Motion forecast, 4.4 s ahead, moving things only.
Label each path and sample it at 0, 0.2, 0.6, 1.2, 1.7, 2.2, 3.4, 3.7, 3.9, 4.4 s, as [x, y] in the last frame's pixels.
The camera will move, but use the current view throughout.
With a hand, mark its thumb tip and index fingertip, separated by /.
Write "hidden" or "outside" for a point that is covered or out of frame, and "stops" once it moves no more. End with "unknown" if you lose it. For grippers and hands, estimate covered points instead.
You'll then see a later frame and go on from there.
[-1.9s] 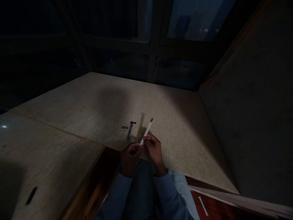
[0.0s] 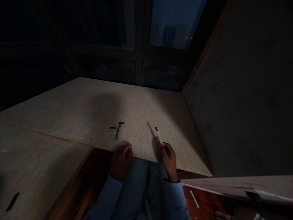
white toothbrush: [161, 141] [156, 140] [137, 140] [128, 133] [126, 132] [123, 132] stops
silver and black razor handle: [118, 131] [118, 131] [118, 131] [118, 131] [118, 131] [118, 131] [117, 130] [120, 130] [126, 137] [149, 148]
razor blade cartridge: [121, 123] [121, 123] [121, 123] [121, 123] [121, 123] [121, 123] [121, 122] [125, 122] [130, 125] [152, 134]
left hand: [130, 149]/[132, 148] [130, 149]/[132, 148] [130, 150]/[132, 149] [129, 148]/[129, 143] [126, 146]/[128, 143] [121, 146]/[122, 143] [117, 134]/[117, 132] [120, 136]/[118, 134] [125, 141]/[125, 137] [151, 152]/[151, 143]
right hand: [161, 144]/[159, 145] [156, 144]/[154, 146] [140, 142]/[137, 147] [130, 132]/[129, 129] [126, 132]/[126, 131] [123, 136]/[123, 136] [126, 137]/[122, 137] [128, 137]/[125, 136] [135, 141]/[132, 140] [166, 138]/[163, 134]

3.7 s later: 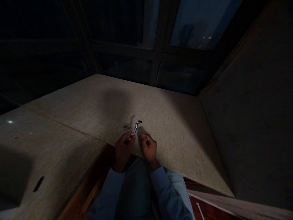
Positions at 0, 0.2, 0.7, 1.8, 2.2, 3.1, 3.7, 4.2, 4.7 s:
silver and black razor handle: [135, 130] [141, 138] [166, 154] [171, 153] [171, 154] [173, 150] [170, 149] [167, 149] [169, 148]
razor blade cartridge: [139, 122] [145, 126] [168, 138] [177, 148] [177, 149] [182, 148] [188, 148] [208, 160] [214, 163]
left hand: [135, 136]/[133, 133] [141, 142]/[139, 138] [169, 159]/[168, 148] [174, 146]/[174, 154] [174, 146]/[173, 155] [174, 146]/[172, 155] [175, 148]/[172, 149] [173, 146]/[167, 143] [176, 149]/[171, 149]
right hand: [143, 138]/[139, 137] [151, 144]/[147, 142] [187, 147]/[182, 141] [180, 152]/[176, 142] [181, 153]/[174, 142] [186, 153]/[180, 143] [189, 150]/[187, 146] [205, 161]/[207, 154] [213, 166]/[213, 158]

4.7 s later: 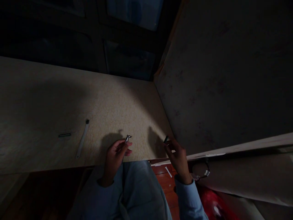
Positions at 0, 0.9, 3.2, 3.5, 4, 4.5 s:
white toothbrush: [83, 138] [83, 138] [92, 134] [100, 132] [122, 138] [134, 139]
silver and black razor handle: [125, 143] [133, 133] [134, 137] stops
razor blade cartridge: [166, 140] [140, 142] [70, 150] [74, 148] [99, 139] [119, 131]
left hand: [131, 142]/[129, 142] [138, 132]/[136, 131] [54, 151]/[77, 138] [63, 152]/[75, 140] [95, 142]/[94, 138] [115, 131]/[117, 128]
right hand: [165, 143]/[165, 136] [137, 149]/[140, 137] [86, 143]/[90, 139] [98, 139]/[97, 137] [121, 143]/[124, 156] [133, 143]/[130, 153]

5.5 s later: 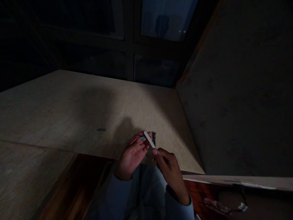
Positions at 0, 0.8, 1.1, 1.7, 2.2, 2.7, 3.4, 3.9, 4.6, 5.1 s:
white toothbrush: [155, 149] [150, 152] [154, 150] [154, 151] [153, 151] [152, 151] [152, 148] [159, 143] [162, 143] [159, 147]
razor blade cartridge: [143, 138] [142, 139] [137, 140] [136, 140] [135, 141] [135, 140] [139, 138] [146, 141] [150, 143] [147, 147]
left hand: [140, 138]/[142, 135] [137, 141]/[140, 134] [133, 142]/[136, 134] [132, 143]/[135, 134] [133, 144]/[135, 134] [132, 143]/[135, 134] [138, 140]/[137, 133] [147, 147]/[144, 136] [151, 152]/[148, 134] [141, 140]/[149, 155]
right hand: [154, 151]/[152, 163] [150, 155]/[149, 168] [153, 154]/[154, 167] [152, 155]/[152, 167] [152, 155]/[152, 167] [150, 154]/[153, 167] [150, 152]/[151, 163] [150, 145]/[148, 146] [153, 144]/[152, 148] [150, 151]/[147, 157]

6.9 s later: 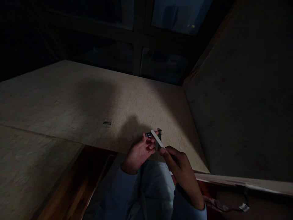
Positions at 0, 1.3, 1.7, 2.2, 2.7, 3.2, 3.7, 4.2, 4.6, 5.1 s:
white toothbrush: [163, 147] [164, 145] [161, 146] [160, 146] [160, 145] [162, 143] [174, 139] [182, 140] [182, 144] [177, 141]
razor blade cartridge: [150, 134] [150, 133] [148, 134] [146, 133] [146, 133] [147, 132] [146, 131] [145, 130] [147, 131] [150, 132]
left hand: [148, 133]/[154, 134] [147, 132]/[151, 138] [146, 132]/[153, 134] [144, 131]/[151, 135] [144, 130]/[149, 135] [144, 131]/[148, 137] [142, 129]/[151, 131] [142, 128]/[151, 131] [144, 128]/[153, 131] [146, 130]/[155, 133]
right hand: [161, 150]/[160, 160] [162, 148]/[162, 159] [160, 149]/[159, 159] [158, 150]/[159, 160] [159, 148]/[159, 158] [160, 146]/[160, 157] [172, 141]/[167, 148] [181, 140]/[178, 139] [183, 147]/[182, 142] [178, 146]/[177, 151]

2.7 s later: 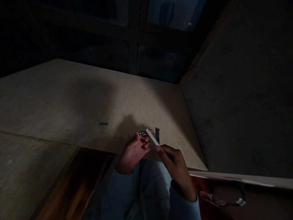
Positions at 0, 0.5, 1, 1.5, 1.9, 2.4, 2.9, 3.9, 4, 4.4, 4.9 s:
white toothbrush: [158, 145] [159, 144] [172, 138] [180, 139] [180, 142] [174, 140] stops
razor blade cartridge: [143, 133] [144, 132] [143, 131] [142, 131] [144, 131] [147, 132] [148, 133] [169, 140] [179, 141] [189, 139] [189, 140]
left hand: [140, 131]/[147, 135] [141, 131]/[145, 138] [138, 129]/[148, 131] [139, 128]/[148, 131] [141, 129]/[150, 132] [143, 130]/[152, 133] [144, 130]/[153, 133] [171, 143]/[169, 135] [182, 145]/[180, 136] [194, 141]/[189, 138] [191, 144]/[187, 141]
right hand: [157, 149]/[157, 158] [157, 147]/[158, 157] [170, 141]/[165, 148] [179, 140]/[175, 138] [181, 146]/[180, 141] [176, 145]/[176, 149] [175, 144]/[175, 148] [183, 144]/[178, 147] [182, 145]/[178, 147] [181, 148]/[177, 151] [180, 149]/[176, 154]

